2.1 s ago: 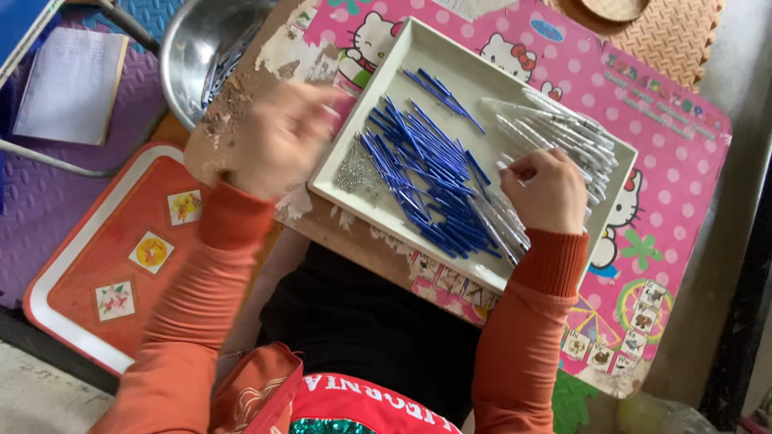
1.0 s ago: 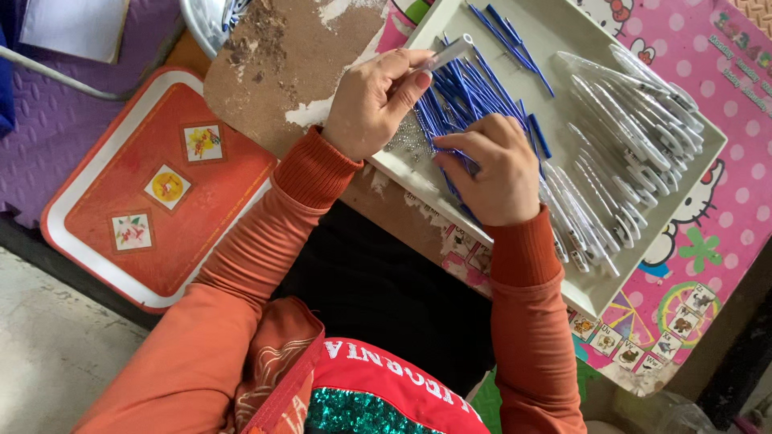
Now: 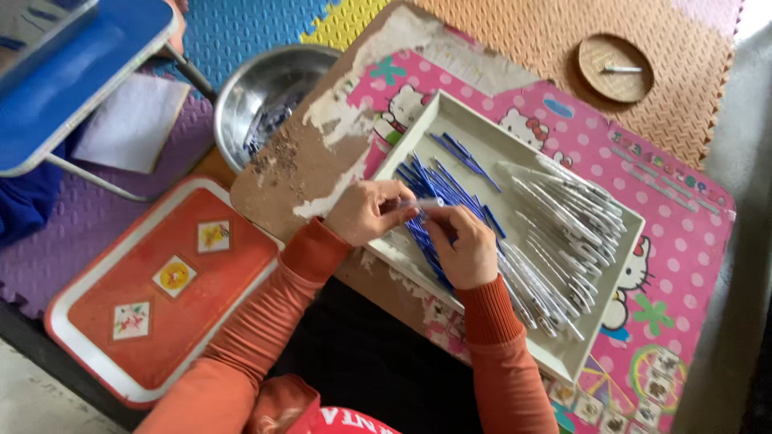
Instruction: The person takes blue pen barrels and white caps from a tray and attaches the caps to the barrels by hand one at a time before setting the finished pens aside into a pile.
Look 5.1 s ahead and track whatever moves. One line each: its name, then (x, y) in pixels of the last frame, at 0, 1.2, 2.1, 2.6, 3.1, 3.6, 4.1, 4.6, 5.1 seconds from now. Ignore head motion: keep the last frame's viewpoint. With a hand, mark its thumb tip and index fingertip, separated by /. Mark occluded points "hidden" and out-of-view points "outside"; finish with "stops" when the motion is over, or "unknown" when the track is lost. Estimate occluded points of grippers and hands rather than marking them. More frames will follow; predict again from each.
left hand: (418, 211)/(415, 210) (416, 213)/(419, 203) (419, 208)/(425, 202) (417, 202)/(422, 209) (413, 196)/(416, 207) (414, 198)/(419, 205) (414, 196)/(418, 205) (425, 209)/(425, 210) (418, 203)/(422, 207)
right hand: (429, 223)/(427, 216) (450, 207)/(453, 205) (453, 206)/(459, 202) (450, 212)/(450, 199) (460, 215)/(463, 205) (470, 207)/(464, 201) (466, 210)/(460, 204) (446, 215)/(425, 195) (501, 213)/(504, 208)

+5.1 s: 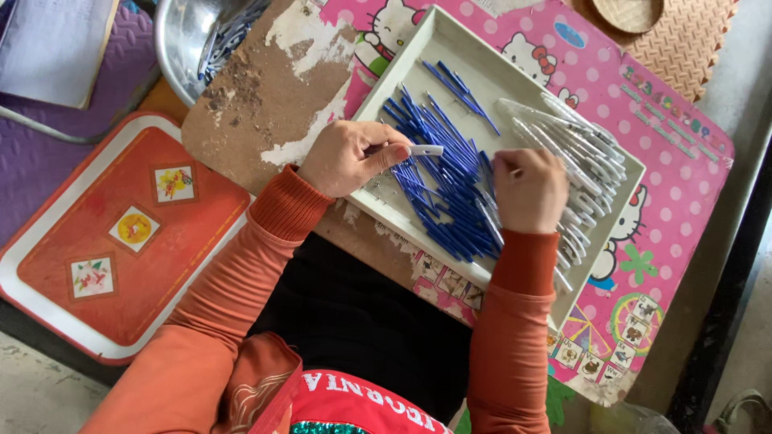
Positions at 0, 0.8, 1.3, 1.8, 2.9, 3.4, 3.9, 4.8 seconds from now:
blue pen plunger: hidden (481, 161) (466, 153) (462, 150) (444, 157) hidden hidden hidden
left hand: (410, 151)/(413, 155) (409, 151)/(411, 157) (407, 152)/(413, 157) (406, 150)/(412, 154) (414, 160)/(413, 155) (206, 18)/(215, 51) unknown
right hand: (497, 161)/(500, 156) (489, 158)/(492, 147) (490, 158)/(496, 149) (485, 151)/(491, 145) (445, 158)/(450, 157) (509, 143)/(504, 148) (518, 174)/(520, 173) (420, 185)/(416, 189)

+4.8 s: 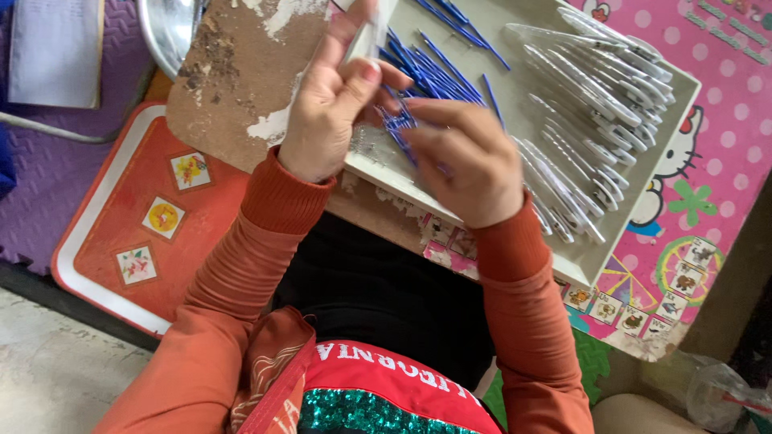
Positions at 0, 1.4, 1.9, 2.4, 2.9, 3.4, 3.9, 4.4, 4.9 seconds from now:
white pen barrel: (375, 39) (411, 104) (413, 106) (403, 96) (397, 81) (396, 83) (397, 87) (411, 104) (408, 100)
thin blue ink refill: hidden hidden hidden hidden hidden (500, 67) (492, 80) (472, 89) (464, 92)
left hand: (377, 66)/(367, 6) (390, 109)/(405, 95) (392, 107)/(409, 102) (382, 102)/(402, 92) (374, 91)/(395, 79) (374, 92)/(395, 82) (374, 97)/(397, 84) (389, 108)/(408, 99) (384, 100)/(403, 95)
right hand: (407, 135)/(404, 141) (463, 103)/(456, 95) (454, 96)/(452, 85) (472, 93)/(466, 71) (440, 93)/(437, 79) (531, 78)/(548, 52) (560, 85)/(584, 58) (517, 68)/(541, 66) (498, 87)/(497, 76)

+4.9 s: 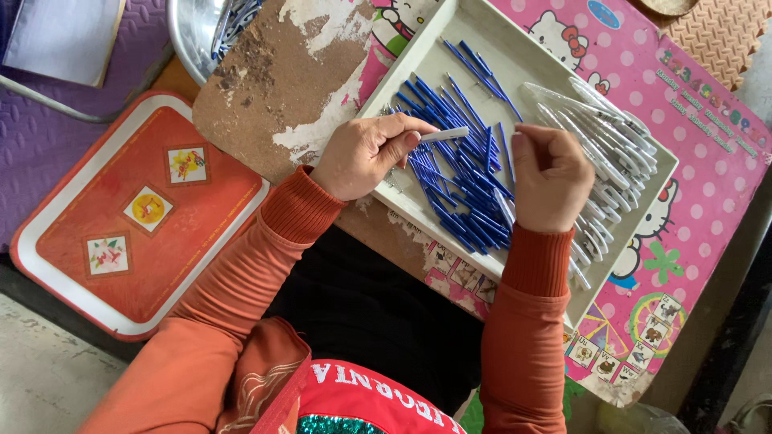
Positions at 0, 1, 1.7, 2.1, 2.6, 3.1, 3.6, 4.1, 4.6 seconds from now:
blue pen plunger: hidden hidden hidden hidden (502, 139) (494, 136) (473, 139) (469, 145) hidden
thin blue ink refill: (489, 137) (474, 140) hidden hidden hidden hidden hidden hidden hidden
right hand: (515, 137)/(516, 127) (494, 159)/(486, 146) (427, 202)/(417, 186) (410, 194)/(418, 188) (526, 135)/(536, 133) (515, 134)/(525, 132) (475, 139)/(478, 135) (463, 148)/(470, 141) (469, 151)/(474, 145)

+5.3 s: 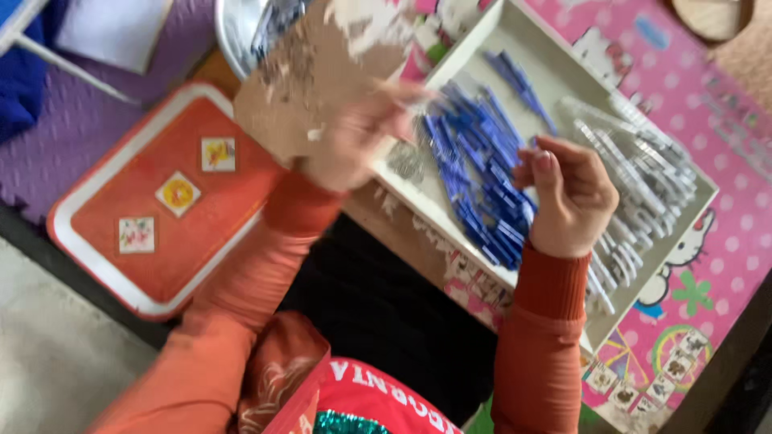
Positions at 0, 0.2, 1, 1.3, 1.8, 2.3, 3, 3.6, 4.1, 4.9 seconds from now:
white pen barrel: (410, 96) outside hidden hidden hidden hidden hidden hidden hidden hidden
white pen barrel: hidden hidden hidden hidden hidden hidden (476, 98) (467, 109) (470, 125) (453, 91)
thin blue ink refill: hidden hidden hidden hidden (628, 171) (573, 183) (489, 201) (501, 183) (531, 212) (486, 150)
left hand: (367, 91)/(377, 97) outside (351, 64)/(369, 48) (458, 153)/(471, 148) (462, 141)/(470, 135) (459, 134)/(466, 132) (452, 138)/(464, 87) (441, 120)/(455, 100) (444, 125)/(463, 109) (425, 110)/(443, 91)
right hand: (540, 150)/(538, 143) (524, 174)/(525, 165) (480, 222)/(489, 216) (492, 200)/(500, 188) (619, 190)/(620, 166) (581, 170)/(583, 166) (460, 166)/(462, 175) (483, 173)/(487, 175) (529, 164)/(526, 149) (481, 153)/(477, 157)

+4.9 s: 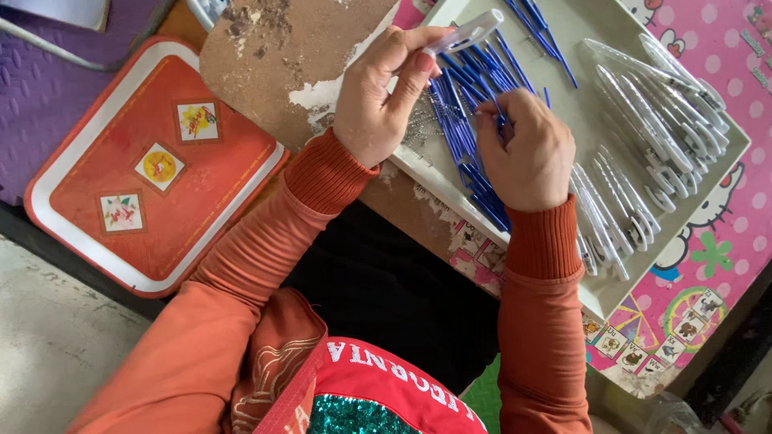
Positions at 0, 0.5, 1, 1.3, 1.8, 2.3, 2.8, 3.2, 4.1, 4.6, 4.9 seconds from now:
white pen barrel: (461, 36) (473, 46) (480, 87) (486, 98) (485, 108) (486, 104) (479, 84) (483, 90) (481, 100) (486, 102) (489, 98)
thin blue ink refill: (497, 108) (490, 114) (579, 106) (551, 129) (542, 137) (613, 97) hidden hidden (590, 109) (535, 114) hidden
left hand: (427, 62)/(449, 37) (435, 66)/(458, 40) (456, 91)/(470, 66) (466, 95)/(478, 82) (466, 100)/(477, 92) (467, 97)/(477, 89) (459, 79)/(472, 75) (461, 83)/(473, 79) (465, 92)/(474, 86) (469, 94)/(478, 88) (472, 93)/(479, 86)
right hand: (491, 112)/(486, 117) (478, 111)/(484, 113) (552, 108)/(559, 116) (543, 119)/(549, 117) (537, 135)/(542, 130) (586, 112)/(549, 106) (526, 123)/(520, 86) (537, 132)/(520, 112) (578, 104)/(595, 92) (527, 123)/(591, 48) (543, 112)/(579, 54)

